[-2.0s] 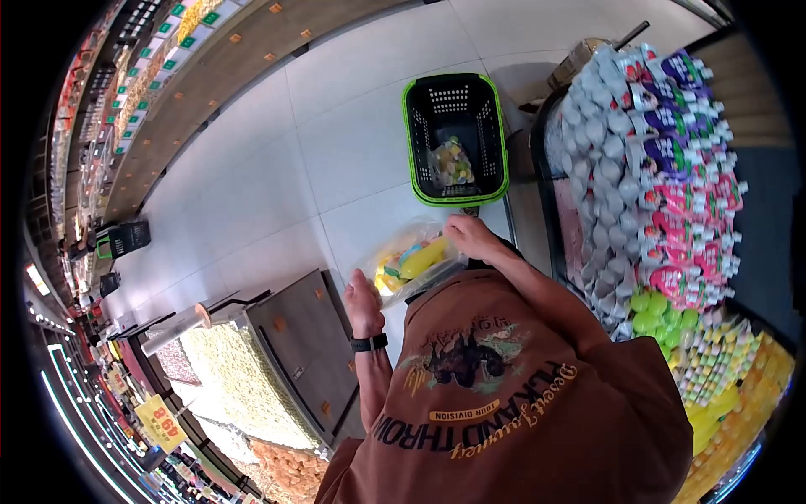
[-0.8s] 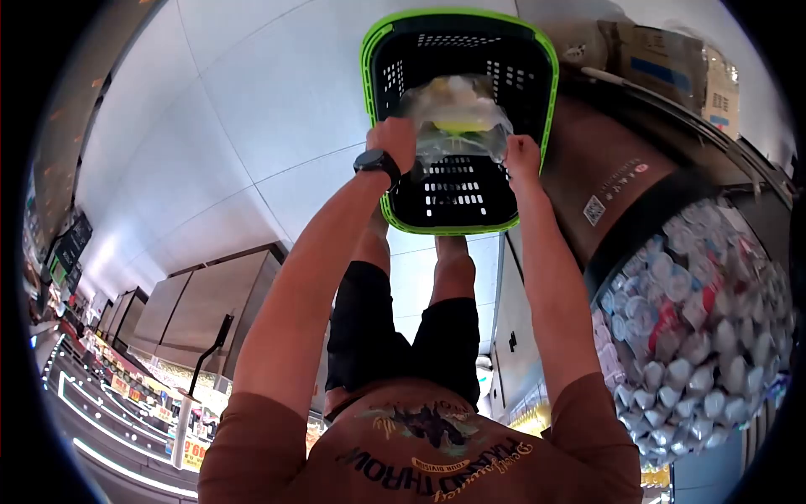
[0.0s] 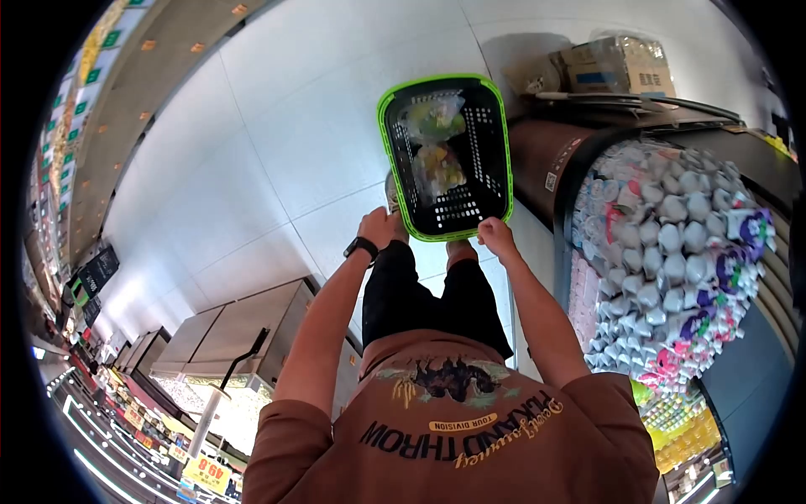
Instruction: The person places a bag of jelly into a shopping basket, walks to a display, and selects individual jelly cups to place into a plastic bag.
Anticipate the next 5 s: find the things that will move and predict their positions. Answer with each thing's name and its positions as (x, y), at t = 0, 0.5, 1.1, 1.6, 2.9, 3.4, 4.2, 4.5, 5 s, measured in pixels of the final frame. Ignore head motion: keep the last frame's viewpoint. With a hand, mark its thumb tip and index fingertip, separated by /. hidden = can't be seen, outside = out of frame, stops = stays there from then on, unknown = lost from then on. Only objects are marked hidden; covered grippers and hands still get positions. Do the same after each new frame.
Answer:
left hand: (391, 214)/(384, 219) (350, 270)/(353, 280) (294, 267)/(294, 272) (241, 232)/(246, 240) outside outside (512, 20)/(502, 14) (531, 76)/(526, 68) (463, 127)/(465, 128)
right hand: (482, 226)/(480, 230) (515, 247)/(514, 249) (481, 227)/(478, 230) (360, 234)/(370, 234) (411, 202)/(410, 207) (319, 120)/(321, 121) (386, 114)/(385, 111) (423, 89)/(420, 89) (416, 126)/(413, 143)

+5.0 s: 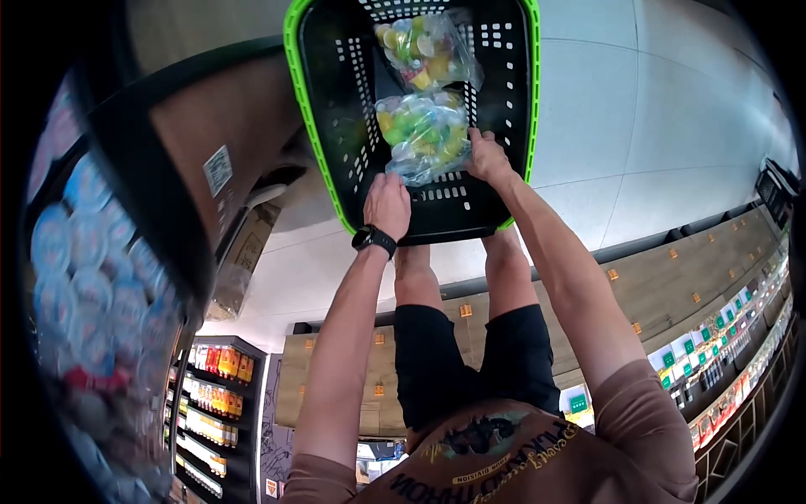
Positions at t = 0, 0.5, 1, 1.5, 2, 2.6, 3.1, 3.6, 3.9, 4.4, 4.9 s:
clear plastic bag of green and yellow jellies: (424, 134) (424, 129) (424, 131) (427, 149) (430, 395) (423, 473) outside (618, 434) (660, 377) (773, 354) hidden
yellow banana-shaped jelly: hidden hidden hidden (440, 172) (484, 481) outside outside (632, 481) (678, 422) hidden hidden
left hand: (401, 186)/(398, 183) (403, 164)/(397, 153) (402, 164)/(392, 161) (392, 174)/(390, 182) (411, 503)/(412, 502) outside outside (598, 454)/(612, 448) (645, 342)/(654, 346) unknown
right hand: (467, 164)/(472, 132) (459, 153)/(463, 149) (464, 152)/(464, 151) (474, 162)/(473, 161) (566, 445)/(571, 434) outside outside outside (698, 486)/(698, 480) unknown

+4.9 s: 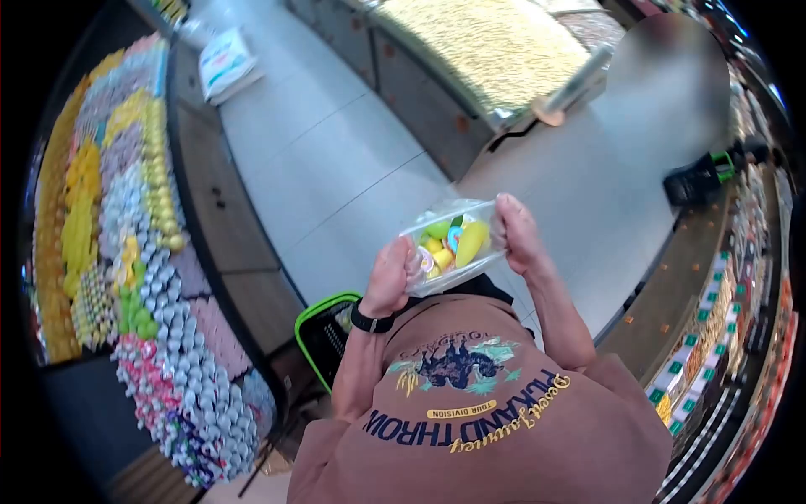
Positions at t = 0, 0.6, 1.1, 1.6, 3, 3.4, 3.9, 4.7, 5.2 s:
clear plastic bag of green and yellow jellies: (451, 246) (311, 165) (254, 222) (211, 280) (172, 283) (177, 281) (166, 287) (167, 289) (176, 290)
yellow banana-shaped jelly: (471, 243) (323, 140) (249, 201) hidden (82, 263) (62, 269) hidden hidden hidden
left hand: (403, 238)/(409, 260) (270, 202)/(286, 189) (236, 260)/(241, 243) (208, 294)/(209, 282) (182, 316)/(183, 304) (186, 311)/(186, 297) (178, 310)/(176, 297) (175, 308)/(173, 295) (185, 307)/(181, 297)
right hand: (499, 198)/(500, 216) (315, 119)/(333, 124) (239, 186)/(251, 181) (245, 238)/(239, 244) (80, 250)/(83, 255) (63, 267)/(59, 263) (74, 268)/(71, 266) (171, 279)/(175, 290) (187, 285)/(193, 292)

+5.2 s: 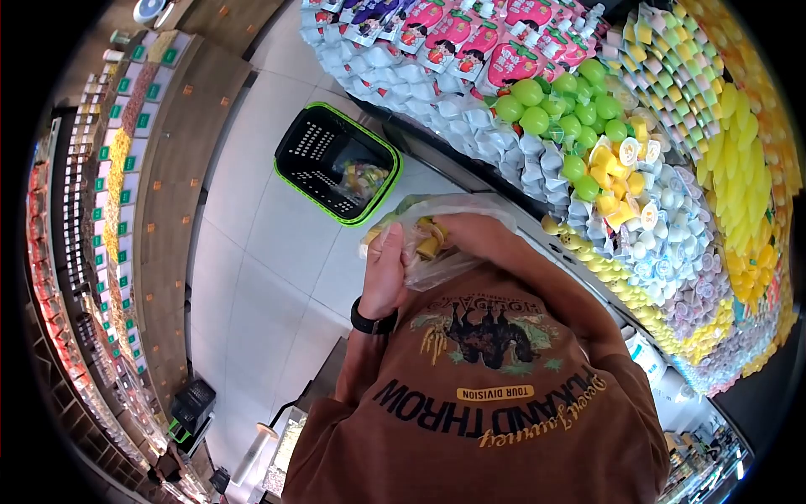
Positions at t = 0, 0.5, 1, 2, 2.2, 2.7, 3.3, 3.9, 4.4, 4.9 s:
clear plastic bag of green and yellow jellies: (424, 239) (423, 238) (425, 240) (439, 233) (437, 234) (424, 233) (388, 236) (353, 228) (365, 230) (496, 325)
left hand: (390, 228)/(412, 233) (386, 227)/(407, 231) (391, 227)/(408, 238) (393, 213)/(411, 229) (399, 218)/(413, 241) (403, 217)/(417, 237) (353, 223)/(367, 235) (315, 212)/(326, 226) (332, 211)/(340, 224) (474, 299)/(481, 310)
right hand: (440, 231)/(433, 221) (426, 239)/(415, 227) (437, 235)/(422, 217) (464, 216)/(452, 202) (472, 215)/(459, 200) (460, 213)/(450, 208) (418, 224)/(409, 212) (354, 237)/(359, 229) (389, 235)/(383, 223) (483, 338)/(473, 317)

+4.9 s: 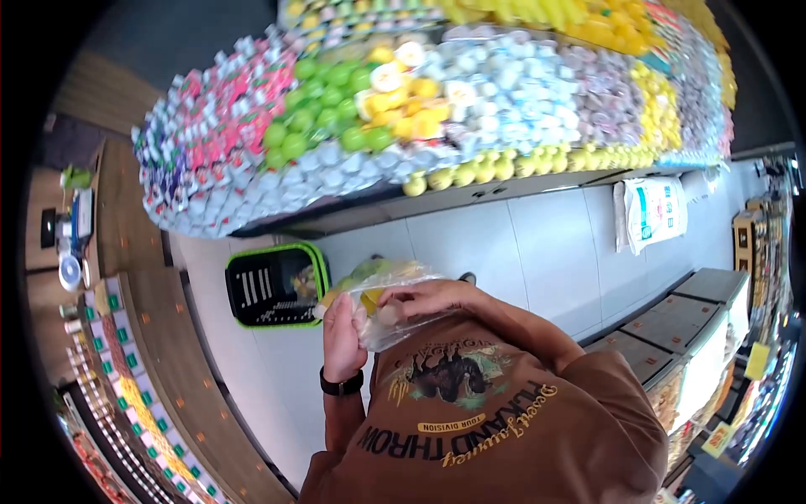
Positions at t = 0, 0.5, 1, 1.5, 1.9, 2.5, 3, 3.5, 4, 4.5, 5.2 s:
clear plastic bag of green and yellow jellies: (384, 300) (583, 293) (652, 253) (688, 229) (700, 227) (715, 208) (708, 194) (712, 198) (711, 199) (712, 199) (721, 202)
pale purple jelly cup: (389, 314) (571, 295) (654, 271) (689, 252) (712, 241) (720, 207) (725, 155) (717, 45) hidden hidden hidden
left hand: (343, 296)/(357, 299) (564, 267)/(568, 280) (653, 233)/(653, 241) (688, 213)/(688, 221) (700, 206)/(699, 213) (710, 194)/(712, 202) (705, 192)/(707, 199) (714, 208)/(716, 214) (713, 216)/(714, 215) (712, 216)/(713, 214) (720, 212)/(720, 211)
right hand: (398, 318)/(384, 309) (571, 310)/(566, 287) (653, 274)/(653, 265) (689, 253)/(690, 250) (713, 243)/(710, 238) (722, 211)/(718, 202) (729, 160)/(724, 152) (717, 48)/(716, 43) (717, 55)/(717, 49) (723, 78)/(721, 72) (697, 206)/(692, 207)

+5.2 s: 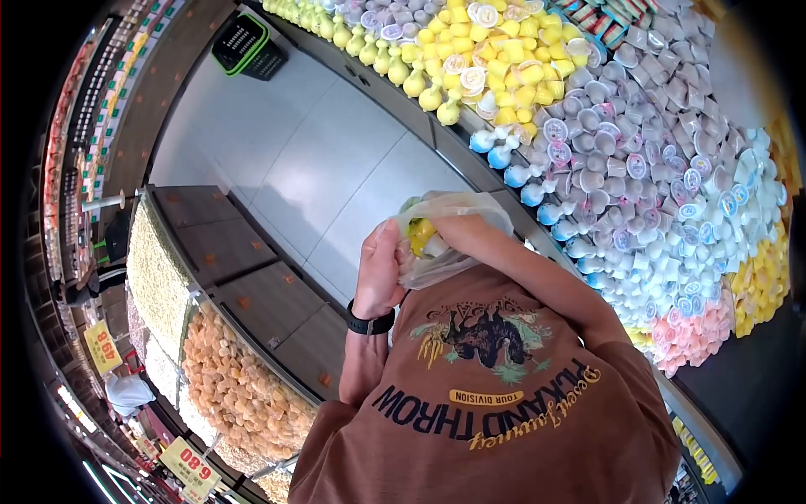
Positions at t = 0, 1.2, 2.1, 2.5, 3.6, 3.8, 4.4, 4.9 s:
clear plastic bag of green and yellow jellies: (438, 236) (451, 241) (442, 234) (450, 227) (421, 224) (430, 226) (437, 232) (426, 234)
yellow jelly cup: hidden (464, 235) (469, 239) (494, 220) hidden hidden hidden hidden
left hand: (391, 220)/(406, 233) (406, 213)/(411, 235) (419, 211)/(432, 223) (419, 207)/(425, 224) (386, 217)/(401, 224) (393, 216)/(409, 221) (418, 220)/(433, 229) (412, 223)/(422, 235)
right hand: (429, 218)/(424, 213) (467, 236)/(466, 217) (468, 241)/(461, 219) (495, 230)/(497, 204) (522, 101)/(524, 88) (499, 200)/(495, 194) (468, 241)/(466, 239) (442, 247)/(435, 242)

